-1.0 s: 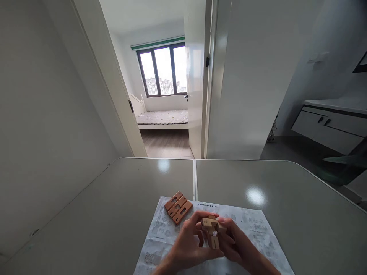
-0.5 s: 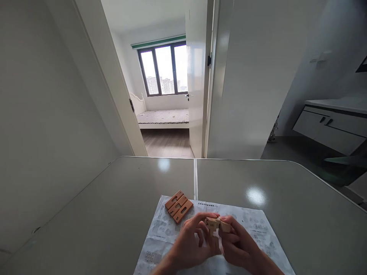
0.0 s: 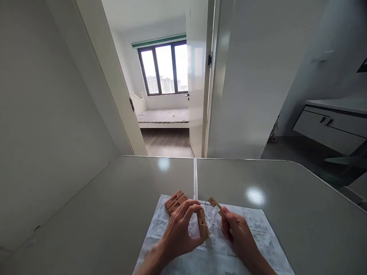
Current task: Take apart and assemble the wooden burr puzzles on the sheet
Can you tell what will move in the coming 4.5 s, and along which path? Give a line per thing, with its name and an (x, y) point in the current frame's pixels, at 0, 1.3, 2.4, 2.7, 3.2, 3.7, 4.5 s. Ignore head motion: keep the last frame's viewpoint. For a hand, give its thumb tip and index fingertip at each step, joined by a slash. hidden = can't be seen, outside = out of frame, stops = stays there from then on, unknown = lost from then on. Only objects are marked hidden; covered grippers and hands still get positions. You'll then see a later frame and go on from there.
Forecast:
light wooden burr puzzle: (203, 224) (202, 221) (200, 217) (201, 217) (200, 218) (198, 217) (194, 216)
light wooden notched piece: (216, 205) (209, 215) (210, 218) (209, 219) hidden hidden hidden
left hand: (203, 233)/(204, 211) (204, 234)/(202, 210) (201, 229)/(199, 210) (201, 229)/(203, 206) (201, 231)/(207, 223) (200, 228)/(202, 221) (176, 196)/(176, 193)
right hand: (222, 207)/(227, 234) (209, 222)/(217, 235) (209, 223)/(217, 232) (210, 226)/(216, 232) (209, 231)/(211, 235) stops

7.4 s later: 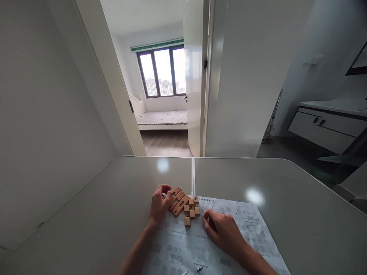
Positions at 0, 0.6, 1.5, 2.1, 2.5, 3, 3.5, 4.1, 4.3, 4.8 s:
left hand: (170, 191)/(171, 190) (170, 191)/(171, 190) (176, 196)/(174, 191) (177, 199)/(176, 193) (176, 203)/(178, 194) (182, 214)/(183, 196) (177, 211)/(180, 193) (180, 210)/(179, 193) stops
right hand: (207, 219)/(206, 225) (206, 219)/(206, 226) (206, 221)/(206, 226) (208, 222)/(207, 227) (215, 228)/(213, 233) (214, 230)/(213, 235) stops

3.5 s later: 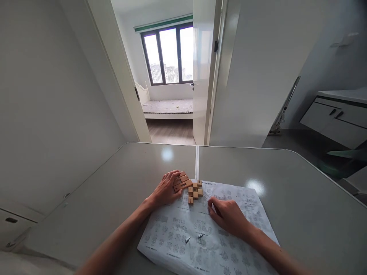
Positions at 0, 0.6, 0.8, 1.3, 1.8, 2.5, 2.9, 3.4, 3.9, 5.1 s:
left hand: (180, 190)/(183, 175) (183, 189)/(182, 175) (183, 189)/(182, 175) (183, 189)/(181, 175) (182, 189)/(180, 176) (182, 190)/(180, 176) (182, 190)/(181, 176) (182, 189)/(182, 178) (182, 186)/(182, 181) (180, 182)/(178, 179)

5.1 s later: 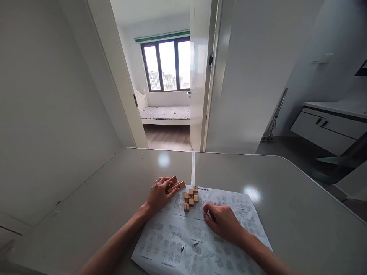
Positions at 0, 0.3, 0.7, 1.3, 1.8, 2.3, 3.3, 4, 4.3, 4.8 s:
brown wooden slat with oval slot: (177, 187) (177, 187) (177, 189) (176, 187) (176, 184) (189, 201) (225, 230) (208, 210) (207, 208) (206, 207)
brown wooden slat with notched slot: (175, 185) (175, 185) (175, 186) (175, 184) (175, 180) (187, 197) (223, 224) (207, 206) (205, 204) (205, 203)
brown wooden slat with notched slot: (172, 180) (173, 180) (173, 181) (174, 181) (172, 178) (186, 192) (222, 217) (205, 201) stops
left hand: (177, 189)/(175, 185) (177, 189)/(176, 186) (177, 190)/(176, 186) (177, 188)/(177, 187) (176, 184)/(175, 183) (188, 203)/(188, 198) (225, 233)/(222, 227) (210, 212)/(207, 209) (208, 211)/(206, 207) (210, 210)/(206, 205)
right hand: (207, 213)/(206, 216) (207, 213)/(206, 216) (207, 213)/(205, 216) (207, 213)/(206, 216) (207, 213)/(206, 215) (207, 213)/(206, 216) (215, 193)/(215, 200) (221, 192)/(222, 199) (217, 198)/(218, 203) (212, 207)/(215, 207)

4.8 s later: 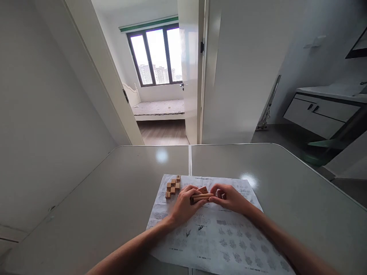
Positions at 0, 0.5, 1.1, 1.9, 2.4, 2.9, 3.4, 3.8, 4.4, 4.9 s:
brown wooden slat with oval slot: (204, 199) (206, 200) (208, 201) (206, 204) (206, 204) (206, 204) (207, 204) (207, 203) (210, 203) (213, 174)
brown wooden slat with notched slot: (202, 196) (204, 192) (205, 191) (204, 195) (204, 195) (204, 195) (204, 194) (204, 195) (206, 202) (206, 202)
brown wooden slat with notched slot: (201, 191) (200, 187) (200, 187) (201, 190) (201, 190) (201, 189) (201, 189) (202, 188) (197, 182) (202, 183)
left hand: (207, 202)/(204, 197) (199, 189)/(203, 194) (200, 189)/(204, 196) (202, 195)/(204, 198) (201, 194)/(204, 197) (202, 194)/(205, 196) (203, 195)/(206, 196) (199, 189)/(206, 196) (196, 187)/(202, 186) (199, 187)/(202, 183)
right hand: (209, 199)/(212, 198) (212, 194)/(213, 190) (214, 192)/(215, 193) (211, 194)/(214, 195) (211, 195)/(214, 196) (211, 195)/(213, 195) (211, 195)/(213, 195) (211, 195)/(213, 195) (215, 194)/(214, 197) (221, 175)/(220, 177)

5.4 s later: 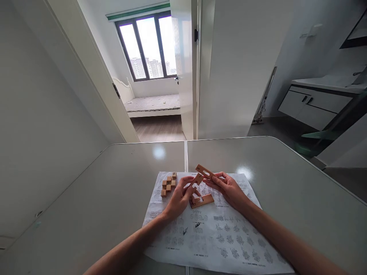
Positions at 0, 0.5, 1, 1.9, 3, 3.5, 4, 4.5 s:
brown wooden slat with oval slot: (206, 173) (206, 173) (206, 173) (204, 175) (205, 174) (204, 175) (202, 177) (201, 179)
brown wooden slat with notched slot: (202, 202) (202, 202) (202, 202) (197, 196) (195, 189) (193, 186) stops
brown wooden slat with notched slot: (196, 181) (194, 182) (198, 189) stops
left hand: (196, 186)/(195, 180) (191, 187)/(198, 184) (196, 192)/(203, 193) (203, 198)/(201, 201) (195, 187)/(195, 183) (197, 188)/(194, 184) stops
right hand: (214, 176)/(215, 178) (213, 176)/(214, 178) (213, 177)/(213, 179) (213, 179)/(213, 180) (213, 178)/(213, 178) (211, 179)/(213, 180) (209, 181)/(212, 183) (206, 184)/(210, 185)

